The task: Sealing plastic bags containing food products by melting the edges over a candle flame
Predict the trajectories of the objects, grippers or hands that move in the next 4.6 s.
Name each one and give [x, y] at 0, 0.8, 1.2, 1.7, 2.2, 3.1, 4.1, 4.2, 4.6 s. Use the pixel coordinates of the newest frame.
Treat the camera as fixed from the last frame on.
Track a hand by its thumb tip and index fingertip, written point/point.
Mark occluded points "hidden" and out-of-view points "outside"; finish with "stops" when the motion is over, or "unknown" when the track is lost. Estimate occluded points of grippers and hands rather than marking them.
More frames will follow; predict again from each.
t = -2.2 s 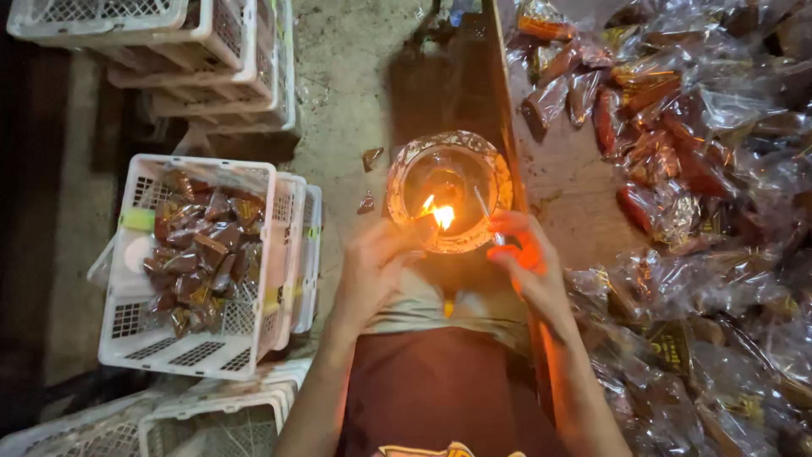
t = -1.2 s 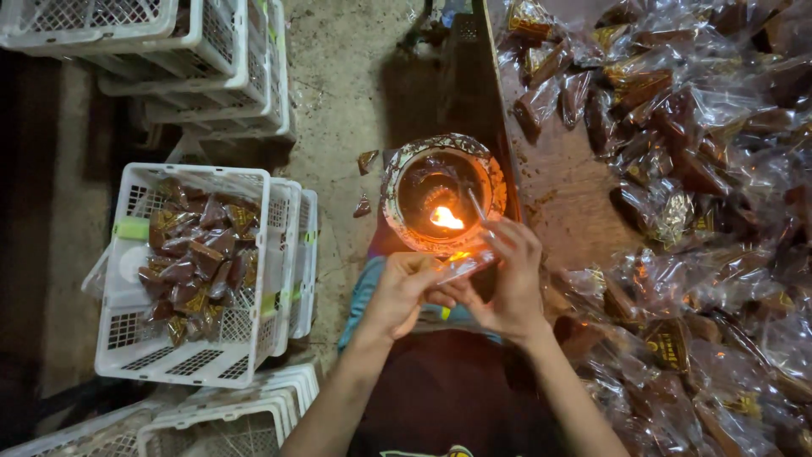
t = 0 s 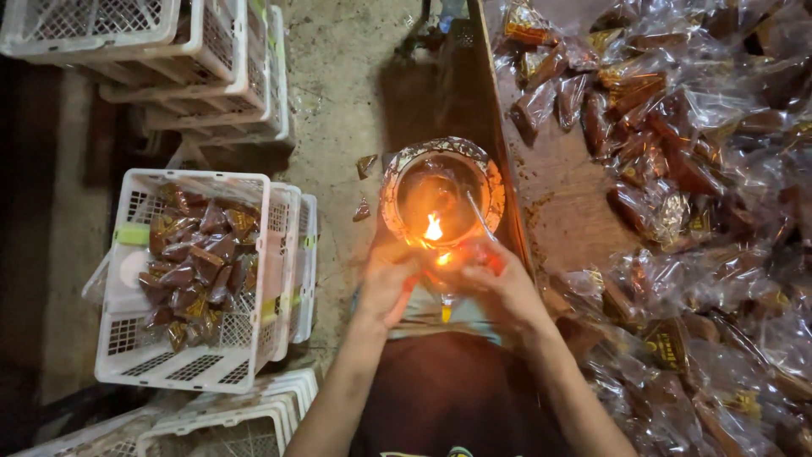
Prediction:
brown food wedge in clear plastic bag: [447, 264] [181, 262] hidden hidden hidden hidden hidden hidden hidden
brown food wedge in clear plastic bag: [574, 289] [576, 284] [561, 256] [469, 262] [461, 263] [452, 265] [461, 258] [461, 262] [444, 275]
left hand: [432, 255]/[431, 251] [234, 299]/[258, 210] [419, 272]/[411, 227] [458, 269]/[446, 282] [454, 262]/[434, 238] [449, 269]/[435, 254] [429, 255]/[422, 268] [435, 257]/[431, 283] [445, 268]/[436, 275]
right hand: [460, 273]/[459, 243] [571, 307]/[581, 268] [566, 280]/[544, 259] [450, 314]/[471, 227] [454, 286]/[473, 241] [471, 266]/[478, 271] [484, 248]/[494, 252] [486, 246]/[496, 252] [446, 289]/[455, 256]

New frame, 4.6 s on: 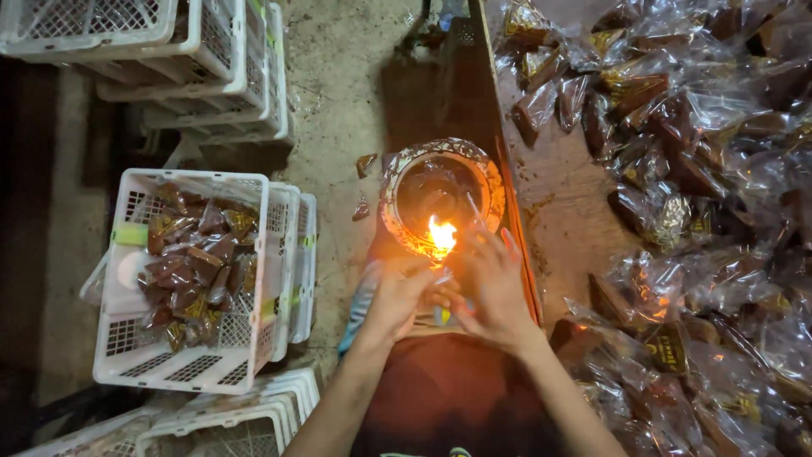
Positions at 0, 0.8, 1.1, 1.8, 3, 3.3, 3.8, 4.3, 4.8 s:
brown food wedge in clear plastic bag: [443, 277] [453, 262] [453, 261] [448, 286] [308, 249] [163, 268] hidden hidden hidden
brown food wedge in clear plastic bag: [609, 300] [609, 300] [609, 300] [609, 300] [609, 300] [609, 300] [615, 292] [569, 259] [461, 274]
left hand: [444, 270]/[435, 277] [388, 238]/[372, 251] [408, 248]/[397, 257] [434, 267]/[428, 266] [315, 237]/[329, 230] [180, 275]/[212, 238] [305, 244]/[314, 243] [416, 256]/[418, 242] [471, 273]/[442, 277]
right hand: [444, 291]/[453, 258] [461, 252]/[456, 270] [471, 250]/[455, 269] [460, 288]/[453, 260] [564, 243]/[568, 236] [595, 321]/[615, 290] [613, 298]/[612, 289] [603, 250]/[608, 246] [458, 326]/[464, 246]

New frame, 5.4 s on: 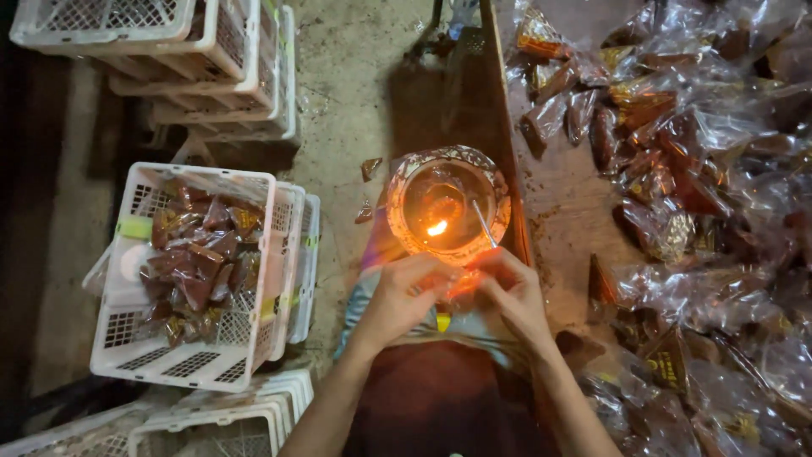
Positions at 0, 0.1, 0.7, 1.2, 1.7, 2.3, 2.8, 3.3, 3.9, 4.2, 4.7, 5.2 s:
brown food wedge in clear plastic bag: [459, 284] [460, 282] [467, 271] [455, 280] [459, 267] [450, 279] [460, 284] [151, 253] hidden hidden hidden hidden
brown food wedge in clear plastic bag: [610, 282] [610, 282] [610, 282] [610, 282] [610, 282] [610, 282] [610, 282] [613, 267] [507, 275] [476, 269] [473, 282] [473, 274]
left hand: [450, 288]/[455, 279] [440, 273]/[436, 270] [438, 271]/[432, 281] [449, 279]/[424, 289] [389, 241]/[375, 256] [435, 254]/[440, 255] [466, 287]/[463, 269] [240, 275]/[269, 212] [470, 289]/[466, 233] [470, 277]/[443, 277] [467, 295]/[467, 283] [449, 271]/[439, 292]
right hand: [465, 280]/[468, 272] [468, 288]/[472, 280] [487, 269]/[497, 271] [445, 298]/[470, 262] [468, 273]/[459, 273] [465, 289]/[454, 271] [461, 306]/[471, 271] [597, 274]/[639, 249] [539, 274]/[539, 244] [474, 284]/[479, 254] [470, 287]/[482, 288] [498, 266]/[509, 267]

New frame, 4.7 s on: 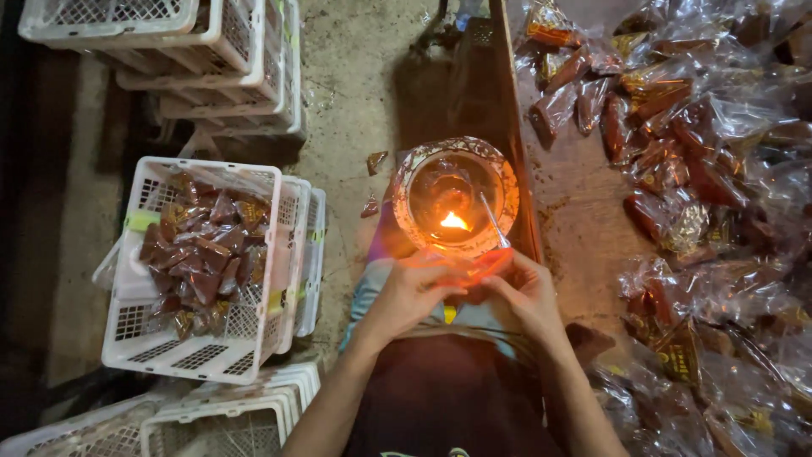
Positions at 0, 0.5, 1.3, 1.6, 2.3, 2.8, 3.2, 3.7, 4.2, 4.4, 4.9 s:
brown food wedge in clear plastic bag: [469, 279] [470, 271] [459, 262] [460, 262] [485, 263] [461, 270] [451, 262] [459, 278] [266, 281] [140, 285] hidden
brown food wedge in clear plastic bag: [648, 216] [648, 216] [648, 216] [648, 216] [648, 216] [648, 216] [648, 216] [648, 216] [645, 213] [644, 212] [521, 251]
left hand: [465, 292]/[465, 280] [447, 268]/[437, 290] [391, 238]/[377, 250] [420, 246]/[413, 252] [447, 267]/[442, 256] [425, 248]/[429, 249] [434, 249]/[436, 244] [462, 289]/[445, 299] [321, 244]/[375, 224] [280, 268]/[326, 220] [461, 290]/[451, 227]
right hand: [468, 284]/[480, 285] [496, 262]/[507, 264] [467, 267]/[459, 271] [470, 259]/[459, 265] [482, 279]/[488, 250] [462, 268]/[461, 284] [461, 258]/[458, 292] [464, 286]/[467, 257] [558, 233]/[572, 205] [645, 229]/[670, 207] [545, 235]/[546, 237]

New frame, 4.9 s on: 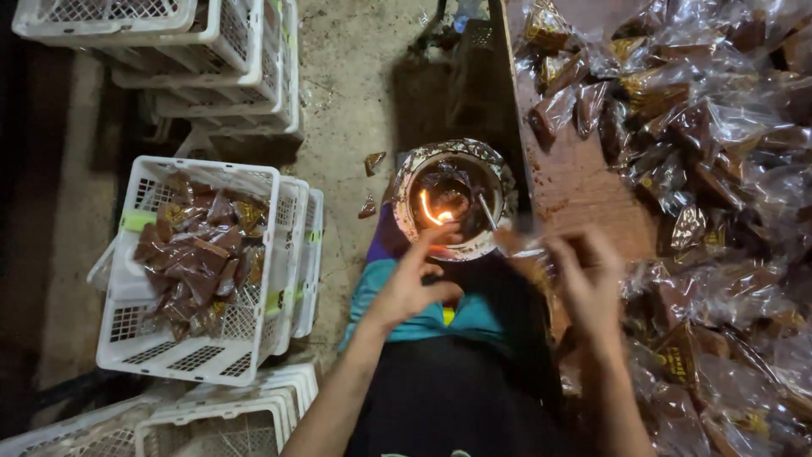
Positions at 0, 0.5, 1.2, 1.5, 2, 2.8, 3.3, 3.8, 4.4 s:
brown food wedge in clear plastic bag: [523, 251] [482, 280] [491, 251] [512, 251] [531, 256] [526, 253] [529, 245] [494, 266] [477, 251]
left hand: [462, 291]/[452, 227] [489, 305]/[474, 273] [461, 265]/[462, 237] [481, 270]/[467, 252] [515, 290]/[511, 245] [492, 259]/[497, 269] [504, 276]/[493, 235] [482, 266]/[475, 241] [438, 246]/[430, 226]
right hand: [546, 236]/[547, 237] [484, 264]/[484, 266] [531, 238]/[523, 240] [547, 239]/[540, 235] [547, 233]/[542, 227] [552, 249]/[545, 240] [518, 246]/[526, 249] [466, 306]/[468, 318] [497, 257]/[507, 237]

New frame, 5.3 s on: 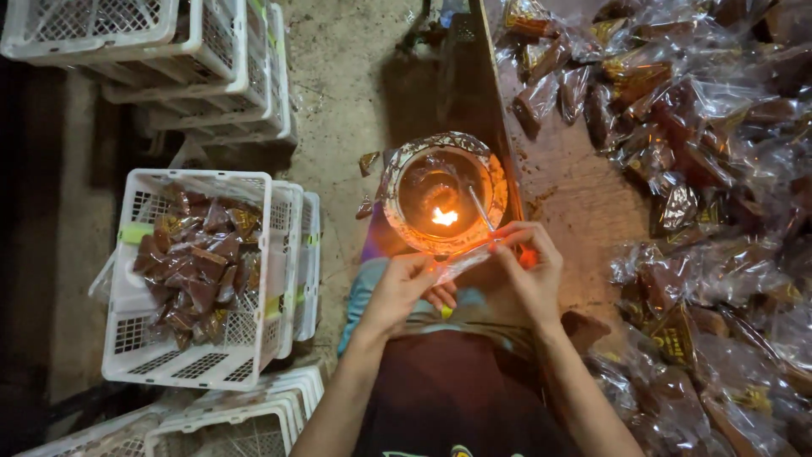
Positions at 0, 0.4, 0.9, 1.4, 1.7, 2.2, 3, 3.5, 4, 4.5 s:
brown food wedge in clear plastic bag: [463, 261] [450, 262] [456, 251] [447, 275] [451, 281] [225, 253] [191, 266] hidden hidden hidden
brown food wedge in clear plastic bag: [534, 103] [534, 103] [534, 103] [534, 103] [534, 103] [534, 103] [459, 250] [448, 248] [460, 256] [453, 267]
left hand: [447, 270]/[438, 287] [421, 252]/[406, 260] [412, 241]/[402, 252] [437, 254]/[437, 257] [467, 290]/[450, 260] [265, 299]/[302, 215] [468, 283]/[456, 235] [417, 242]/[400, 241] [436, 265]/[438, 259] [444, 271]/[417, 284]
right hand: [489, 249]/[499, 248] [447, 279]/[463, 263] [470, 251]/[456, 257] [468, 266]/[459, 256] [461, 284]/[464, 255] [545, 136]/[542, 125] [481, 252]/[489, 225] [470, 258]/[477, 249] [480, 255]/[489, 256] [454, 276]/[463, 252]

